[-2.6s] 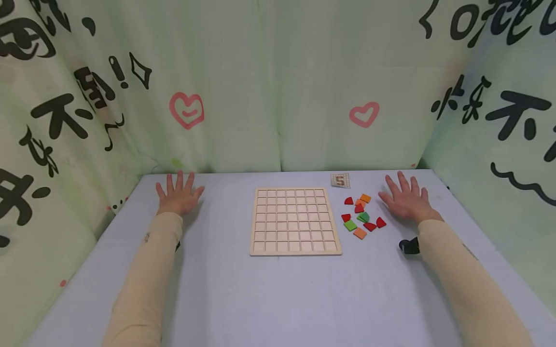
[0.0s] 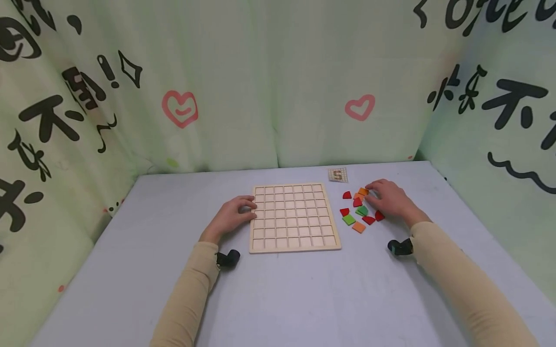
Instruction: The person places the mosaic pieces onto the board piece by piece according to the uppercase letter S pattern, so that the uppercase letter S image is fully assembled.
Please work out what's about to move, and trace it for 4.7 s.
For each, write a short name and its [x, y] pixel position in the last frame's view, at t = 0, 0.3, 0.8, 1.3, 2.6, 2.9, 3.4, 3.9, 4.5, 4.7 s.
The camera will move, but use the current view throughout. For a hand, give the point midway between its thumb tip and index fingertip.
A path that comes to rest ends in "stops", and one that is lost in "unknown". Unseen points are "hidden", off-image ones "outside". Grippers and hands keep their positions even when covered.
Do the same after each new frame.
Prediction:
red quarter-circle mosaic piece: [357, 202] [357, 202] [355, 199] [355, 199] [318, 192] [314, 189] [306, 187] [301, 189] stops
right hand: [371, 193] [363, 197] [358, 200] [358, 199] [321, 192] [318, 190] [312, 187] [307, 189] stops

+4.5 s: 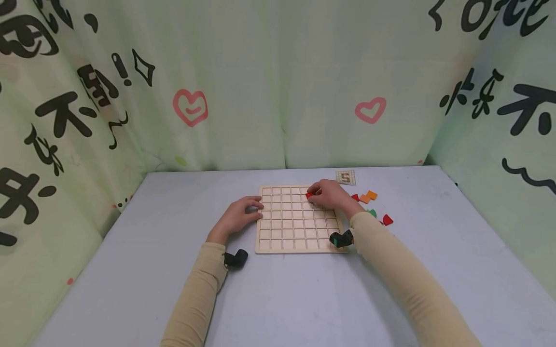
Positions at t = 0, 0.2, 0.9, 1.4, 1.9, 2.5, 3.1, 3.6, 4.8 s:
red quarter-circle mosaic piece: [355, 198] [355, 198] [355, 198] [355, 198] [354, 198] [353, 198] [350, 197] [348, 197] [338, 193]
right hand: [315, 194] [314, 195] [310, 197] [312, 194] [348, 192] [360, 197] [355, 196] [354, 196] [343, 192]

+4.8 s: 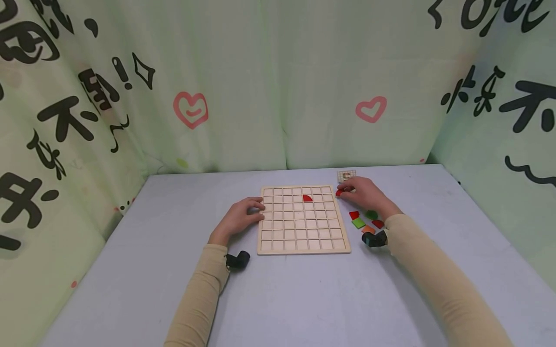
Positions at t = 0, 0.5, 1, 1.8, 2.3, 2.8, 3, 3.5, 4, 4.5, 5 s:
red quarter-circle mosaic piece: [339, 193] [313, 191] [305, 193] [295, 196] [289, 198] stops
right hand: [344, 192] [319, 190] [311, 192] [301, 195] [295, 198] [295, 198] [294, 199] [294, 198] [294, 199] [296, 196] [320, 188]

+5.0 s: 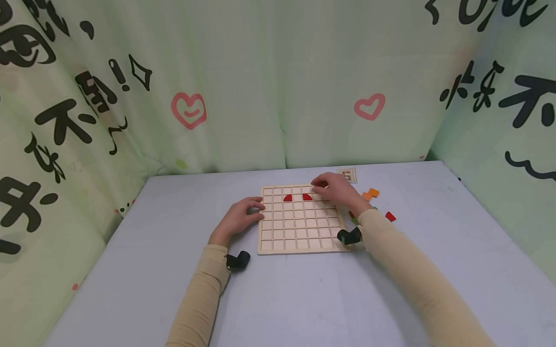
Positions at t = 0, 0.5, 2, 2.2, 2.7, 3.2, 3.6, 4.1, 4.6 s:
orange square mosaic piece: [374, 193] [374, 193] [372, 191] [373, 191] [372, 189] [349, 181] [323, 184] [307, 193] [299, 197]
right hand: [320, 186] [366, 181] [376, 190] [376, 190] [374, 188] [351, 181] [327, 184] [311, 193] [303, 196]

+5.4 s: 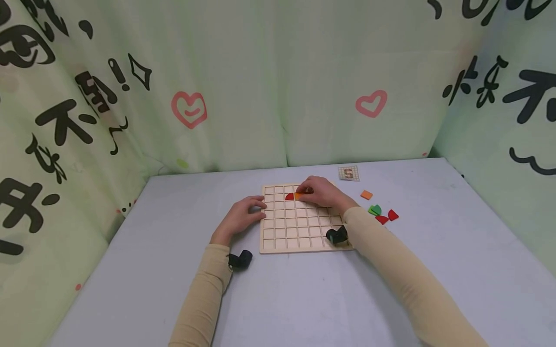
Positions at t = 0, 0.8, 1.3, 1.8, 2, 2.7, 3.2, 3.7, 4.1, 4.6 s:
right hand: [305, 195] [306, 191] [327, 181] [362, 184] [372, 187] [379, 196] [376, 209] [377, 207] stops

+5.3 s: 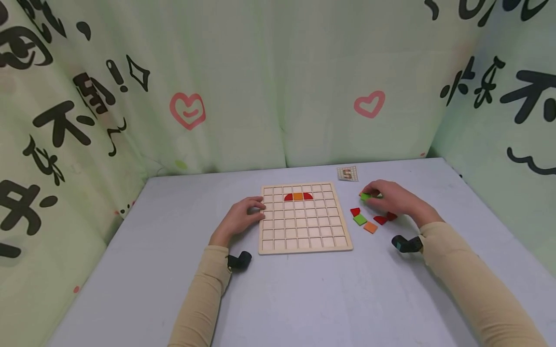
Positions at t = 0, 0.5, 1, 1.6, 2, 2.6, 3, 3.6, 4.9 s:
light green square mosaic piece: [365, 198] [343, 193] [316, 201] [296, 204] [290, 205] stops
right hand: [370, 198] [349, 193] [322, 200] [301, 203] [296, 204] [295, 204] [295, 205] [298, 201] [381, 201]

